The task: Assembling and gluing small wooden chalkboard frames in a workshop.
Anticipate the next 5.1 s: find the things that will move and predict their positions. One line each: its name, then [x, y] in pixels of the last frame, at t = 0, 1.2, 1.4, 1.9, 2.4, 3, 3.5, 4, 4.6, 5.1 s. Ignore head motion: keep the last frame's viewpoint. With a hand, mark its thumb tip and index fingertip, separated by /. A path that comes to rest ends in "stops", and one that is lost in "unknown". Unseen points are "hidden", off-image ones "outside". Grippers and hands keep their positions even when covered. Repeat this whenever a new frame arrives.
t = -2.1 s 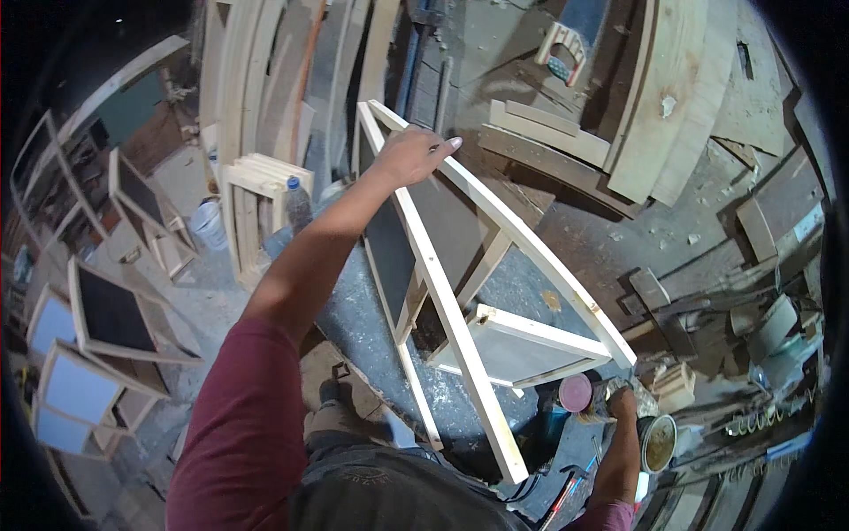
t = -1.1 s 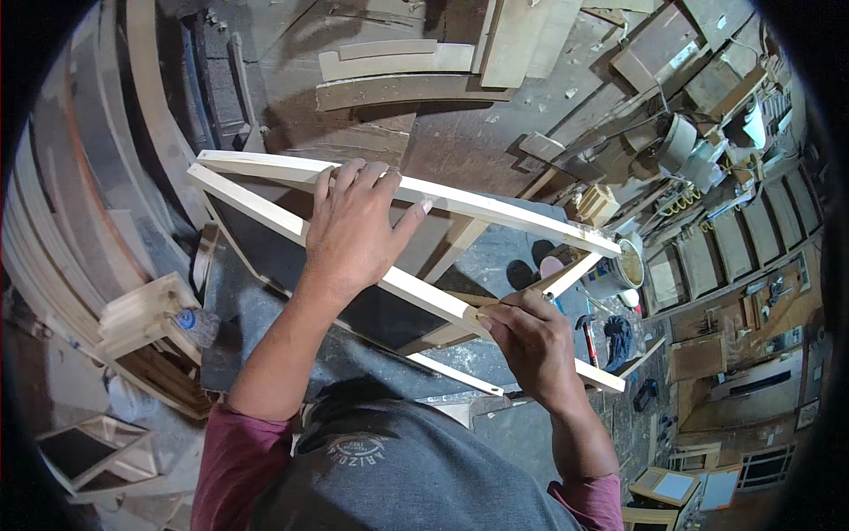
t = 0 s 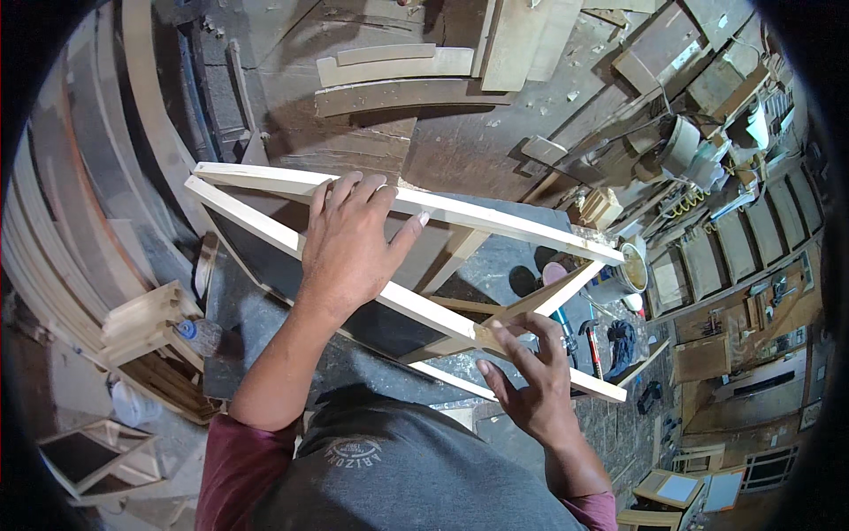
wooden A-frame chalkboard easel: [398, 276] [366, 277] [398, 281] [400, 281] [399, 282] [398, 282] [340, 264] [325, 243] [233, 248] [229, 250]
left hand: [415, 221]/[386, 188] [425, 223]/[390, 194] [418, 221]/[387, 190] [417, 221]/[387, 191] [415, 221]/[385, 191] [416, 222]/[387, 192] [441, 244]/[416, 213] [433, 287]/[409, 279] [241, 247]/[240, 230] [200, 204]/[191, 186]
right hand: [480, 367]/[494, 322] [483, 365]/[489, 334] [483, 366]/[488, 334] [472, 351]/[470, 329] [486, 352]/[498, 330] [483, 353]/[488, 334] [495, 313]/[495, 301] [245, 160]/[244, 153] [208, 179]/[211, 173] [210, 190]/[204, 175]

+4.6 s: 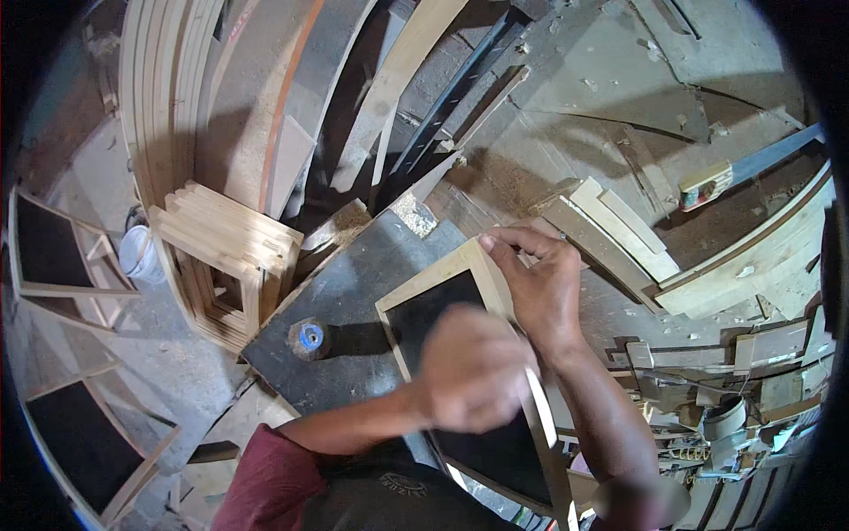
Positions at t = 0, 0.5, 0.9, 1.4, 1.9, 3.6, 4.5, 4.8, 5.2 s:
wooden A-frame chalkboard easel: [497, 378] [491, 376] [489, 375] [489, 377] [490, 380] [502, 389] [482, 404] [461, 371] [432, 349]
left hand: [513, 391]/[520, 371] [460, 263]/[462, 230] [461, 265]/[464, 229] [454, 267]/[466, 226] [455, 258]/[446, 208] [455, 264]/[460, 223] [394, 144]/[388, 126] [374, 122]/[371, 106] [365, 108]/[358, 97]
right hand: [487, 245]/[489, 237] [488, 267]/[490, 241] [477, 297]/[492, 244] [477, 294]/[498, 234] [485, 298]/[504, 245] [468, 297]/[489, 242] outside outside [515, 496]/[529, 485]

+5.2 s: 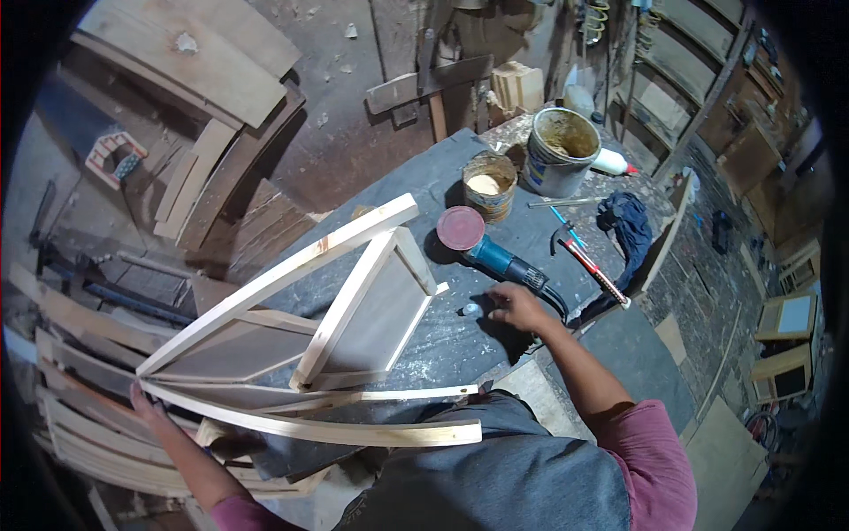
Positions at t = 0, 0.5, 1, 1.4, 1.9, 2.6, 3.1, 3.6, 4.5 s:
wooden A-frame chalkboard easel: [299, 352] [273, 368] [152, 415] [142, 408] [157, 400] [158, 403] [157, 402] [147, 401] [249, 372]
small pale blue glue bottle: [471, 311] [516, 280] [281, 340] [126, 380] [128, 386] [129, 386] [129, 386] [116, 398] [241, 437]
left hand: [134, 382]/[134, 379] [144, 376]/[141, 374] [142, 384]/[147, 376] [147, 397]/[149, 381] [157, 391]/[159, 383] [154, 391]/[159, 385] [155, 391]/[160, 384] [146, 407]/[143, 400] [181, 329]/[176, 311]
right hand: [493, 316]/[489, 291] [526, 278]/[525, 267] [325, 337]/[350, 261] [143, 373]/[149, 364] [142, 377]/[152, 371] [143, 376]/[151, 372] [144, 376]/[152, 371] [136, 391]/[143, 382] [300, 435]/[314, 416]

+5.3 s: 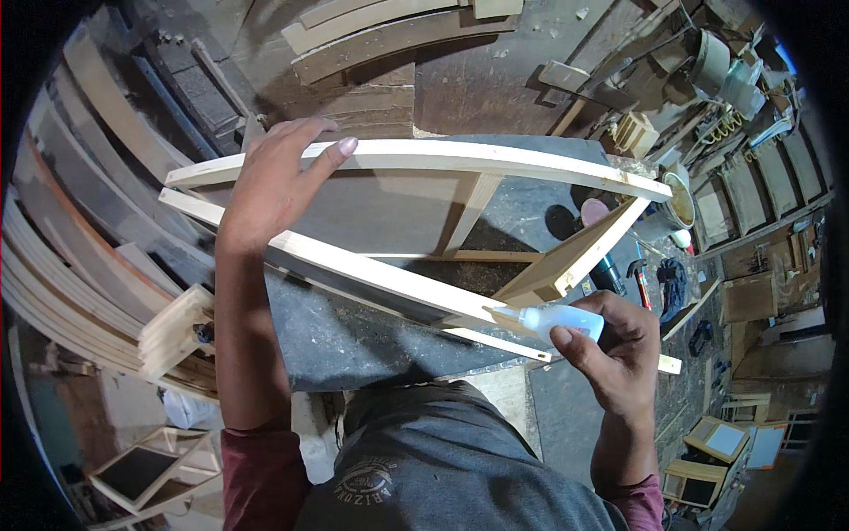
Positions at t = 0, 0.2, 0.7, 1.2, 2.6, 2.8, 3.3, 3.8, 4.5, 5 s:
wooden A-frame chalkboard easel: [405, 252] [406, 254] [406, 255] [404, 250] [413, 276] [412, 278] [412, 284] [411, 287] [412, 288] [428, 270]
small pale blue glue bottle: [561, 321] [560, 321] [558, 320] [580, 288] [571, 158] [567, 161] [563, 163] [561, 163] [576, 156] [729, 202]
left hand: [342, 144]/[323, 130] [343, 145]/[323, 128] [343, 145]/[321, 127] [351, 150]/[324, 126] [353, 174]/[326, 141] [352, 176]/[325, 140] [347, 181]/[326, 140] [351, 180]/[326, 140] [337, 186]/[321, 146] [316, 188]/[312, 147]
right hand: [554, 335]/[556, 320] [553, 332]/[557, 322] [551, 330]/[557, 321] [576, 298]/[574, 285] [572, 163]/[568, 168] [566, 163]/[562, 173] [561, 164]/[560, 176] [559, 165]/[559, 176] [579, 156]/[576, 166] [736, 202]/[725, 203]

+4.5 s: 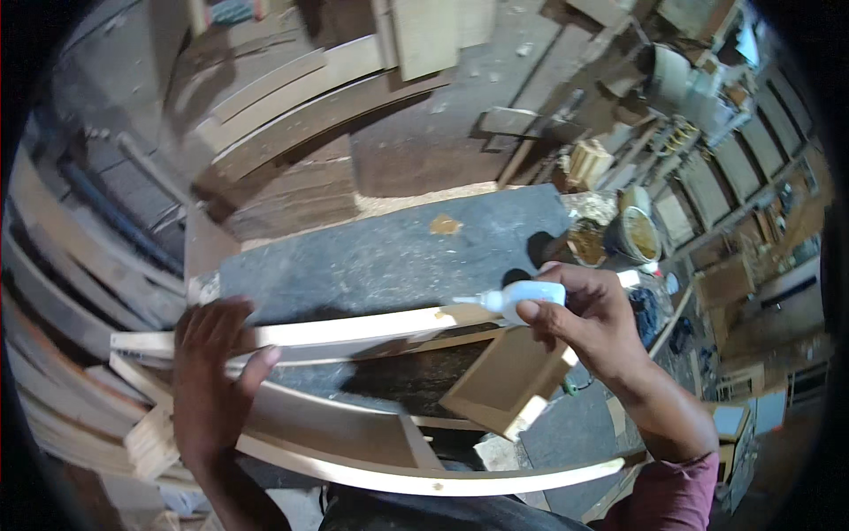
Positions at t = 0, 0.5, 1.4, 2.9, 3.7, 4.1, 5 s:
wooden A-frame chalkboard easel: [371, 405] [382, 376] [346, 326] stops
small pale blue glue bottle: [524, 299] [703, 283] [681, 333] [650, 372] hidden outside [136, 474]
left hand: [270, 357]/[243, 312] [252, 351]/[237, 307] [113, 418]/[122, 409] [653, 405]/[630, 372] unknown
right hand: [528, 305]/[525, 305] [711, 285]/[698, 283] [674, 357]/[680, 332] [662, 391]/[655, 360] [541, 235]/[542, 233] [548, 231]/[548, 228] [319, 125]/[327, 112]

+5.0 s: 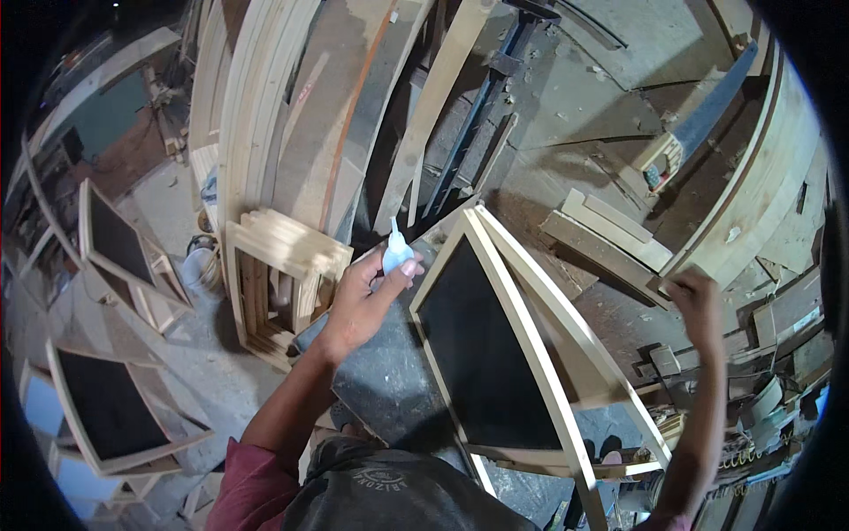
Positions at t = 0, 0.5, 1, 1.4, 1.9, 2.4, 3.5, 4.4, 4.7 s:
small pale blue glue bottle: [398, 255] [339, 226] [371, 225] [370, 228] [371, 231] stops
left hand: [408, 263]/[418, 260] [351, 229]/[360, 227] [381, 228]/[388, 228] [379, 231]/[386, 232] [382, 235]/[388, 236] stops
right hand: [671, 291]/[674, 289] [495, 219]/[494, 214] [497, 219]/[495, 219] [490, 232]/[492, 218] [491, 240]/[495, 215] [500, 223]/[500, 214] [506, 220]/[503, 213] [495, 233]/[497, 214] [493, 231]/[494, 216]

